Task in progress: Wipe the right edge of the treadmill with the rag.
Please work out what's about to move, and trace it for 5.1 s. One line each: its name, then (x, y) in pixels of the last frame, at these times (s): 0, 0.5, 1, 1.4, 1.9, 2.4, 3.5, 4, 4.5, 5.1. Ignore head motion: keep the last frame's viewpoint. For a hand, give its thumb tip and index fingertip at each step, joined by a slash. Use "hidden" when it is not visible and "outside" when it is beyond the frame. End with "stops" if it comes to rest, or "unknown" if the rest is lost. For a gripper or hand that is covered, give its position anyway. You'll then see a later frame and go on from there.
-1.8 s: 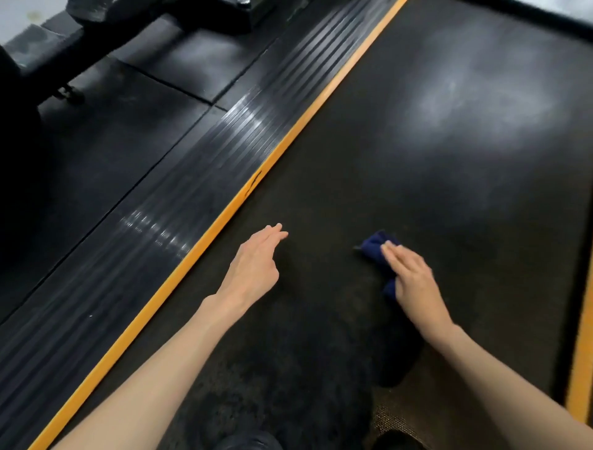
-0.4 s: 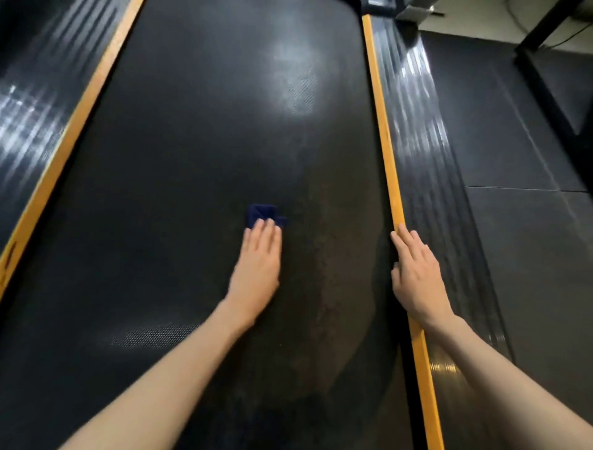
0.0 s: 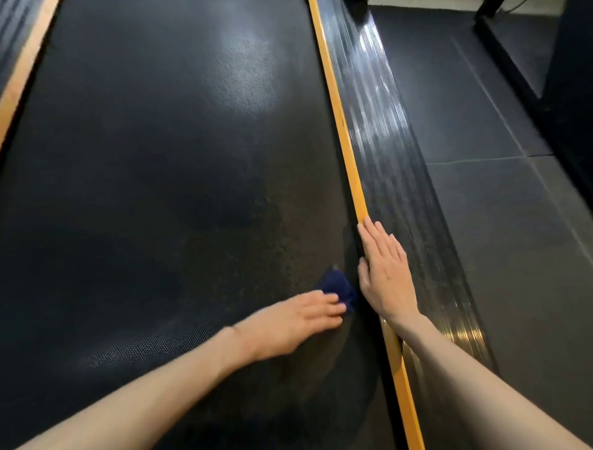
dark blue rag: (334, 292) (287, 189) (330, 275) (319, 229) (332, 292) (310, 212) (322, 291) (287, 284) (283, 273) (294, 237)
left hand: (309, 324)/(336, 311) (278, 199)/(290, 175) (301, 285)/(324, 285) (310, 245)/(331, 232) (310, 323)/(334, 304) (290, 239)/(317, 219) (326, 294)/(310, 263) (283, 262)/(290, 251) (280, 249)/(284, 230) (260, 241)/(297, 234)

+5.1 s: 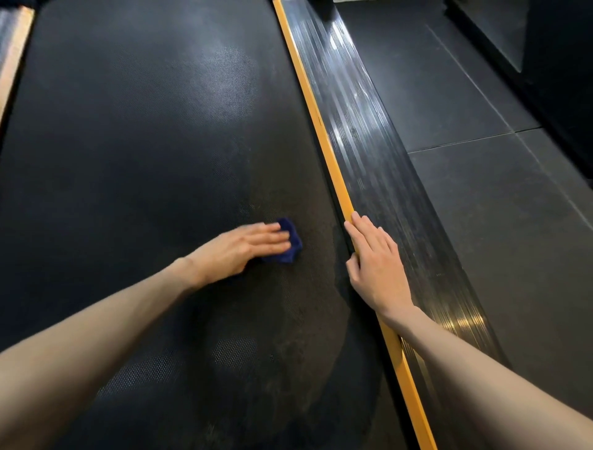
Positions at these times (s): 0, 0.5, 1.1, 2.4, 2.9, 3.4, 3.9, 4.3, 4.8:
dark blue rag: (283, 241) (316, 289) (309, 231) (292, 255) (286, 243) (342, 334) (363, 368) (337, 318) (248, 282)
left hand: (249, 249)/(285, 238) (282, 299)/(319, 285) (279, 250)/(307, 229) (280, 287)/(296, 245) (267, 272)/(288, 240) (298, 344)/(341, 330) (324, 393)/(370, 378) (326, 362)/(348, 313) (241, 331)/(248, 275)
right hand: (353, 253)/(349, 222) (352, 253)/(349, 222) (353, 252)/(348, 222) (371, 281)/(386, 250) stops

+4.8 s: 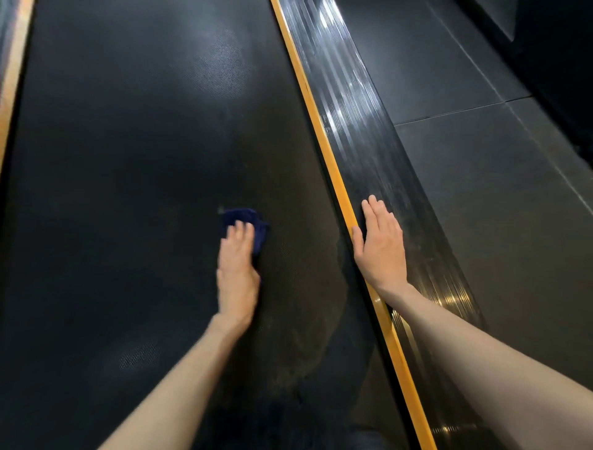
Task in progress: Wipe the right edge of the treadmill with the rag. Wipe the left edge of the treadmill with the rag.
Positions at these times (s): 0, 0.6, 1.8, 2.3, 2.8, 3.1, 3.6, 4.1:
dark blue rag: (244, 230) (276, 237) (349, 307) (295, 256) (276, 248) (98, 352) (55, 352) (42, 307)
left hand: (238, 272)/(243, 224) (260, 279)/(281, 234) (313, 326)/(355, 318) (300, 285)/(306, 256) (143, 285)/(156, 272) (35, 367)/(29, 345) outside outside
right hand: (354, 223)/(366, 199) (355, 223)/(365, 198) (356, 224)/(365, 200) (354, 223)/(359, 189) (251, 265)/(268, 230) (131, 388)/(87, 377) (71, 381)/(49, 347) (64, 328)/(31, 311)

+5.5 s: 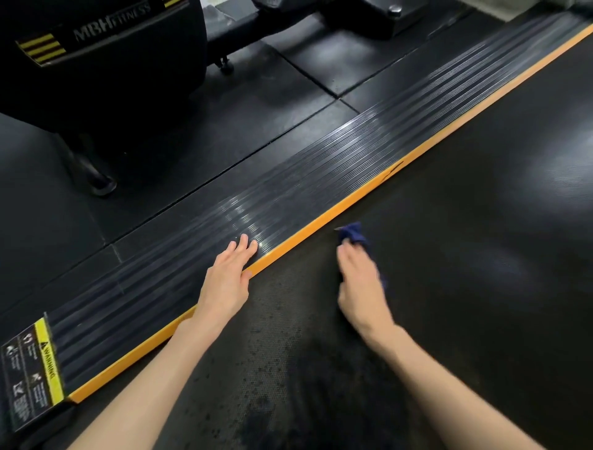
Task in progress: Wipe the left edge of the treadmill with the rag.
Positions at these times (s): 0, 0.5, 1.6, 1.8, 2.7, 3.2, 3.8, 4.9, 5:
dark blue rag: (355, 243) (354, 259) (286, 301) (386, 246) (269, 324) (331, 264) (347, 224) (399, 231) (419, 228)
right hand: (356, 285)/(346, 255) (370, 300)/(352, 270) (313, 345)/(290, 317) (404, 295)/(386, 257) (293, 377)/(267, 347) (337, 318)/(328, 276) (351, 263)/(340, 236) (411, 282)/(400, 242) (414, 275)/(417, 237)

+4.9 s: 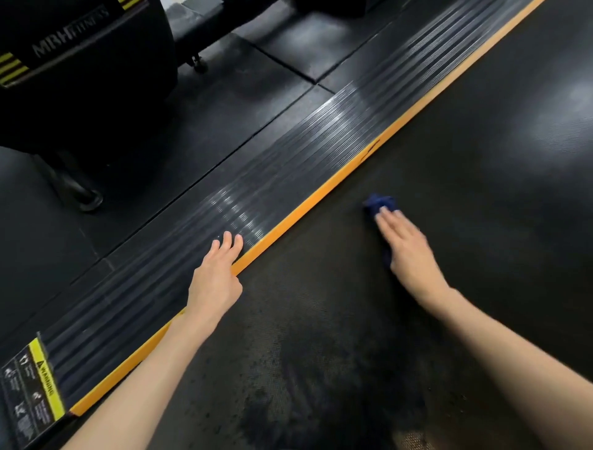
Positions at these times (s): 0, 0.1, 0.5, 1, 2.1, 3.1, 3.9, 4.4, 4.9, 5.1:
dark blue rag: (382, 212) (401, 206) (343, 250) (367, 254) (422, 276) (380, 233) (299, 266) (368, 215) (235, 327) (286, 258)
left hand: (228, 271)/(234, 228) (229, 274)/(233, 230) (232, 274)/(235, 231) (243, 271)/(235, 234) (238, 276)/(231, 240) (243, 270)/(236, 237) (212, 298)/(214, 256) (192, 306)/(219, 252) (191, 306)/(217, 251) (183, 303)/(217, 252)
right hand: (399, 261)/(383, 222) (401, 254)/(400, 216) (368, 283)/(349, 261) (389, 308)/(367, 267) (435, 329)/(418, 287) (381, 277)/(374, 246) (327, 300)/(309, 283) (382, 259)/(364, 220) (267, 366)/(230, 338) (317, 287)/(293, 263)

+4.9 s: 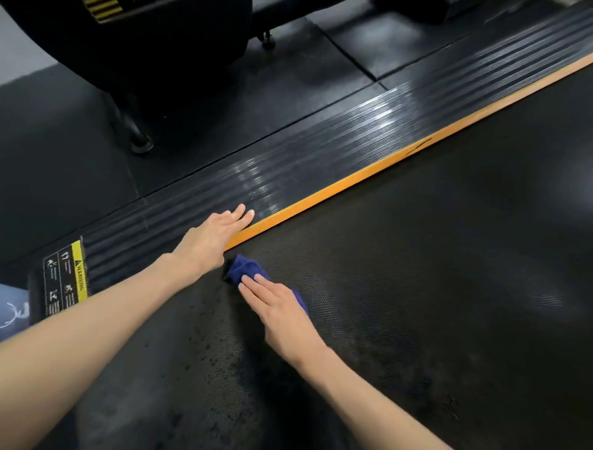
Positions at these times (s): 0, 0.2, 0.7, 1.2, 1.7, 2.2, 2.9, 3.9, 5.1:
dark blue rag: (250, 276) (313, 226) (273, 259) (260, 284) (365, 313) (402, 362) (284, 316) (217, 303) (254, 260)
left hand: (215, 247)/(251, 204) (208, 242)/(250, 205) (214, 250)/(241, 217) (196, 257)/(230, 225) (203, 248)/(221, 231) (208, 247)/(224, 240) (206, 260)/(218, 249) (192, 257)/(208, 241) (188, 252)/(206, 244)
right hand: (271, 320)/(243, 285) (335, 261)/(318, 233) (261, 305)/(265, 260) (250, 328)/(254, 280) (345, 349)/(370, 312) (383, 389)/(400, 349) (274, 348)/(281, 311) (226, 343)/(214, 299) (264, 293)/(257, 248)

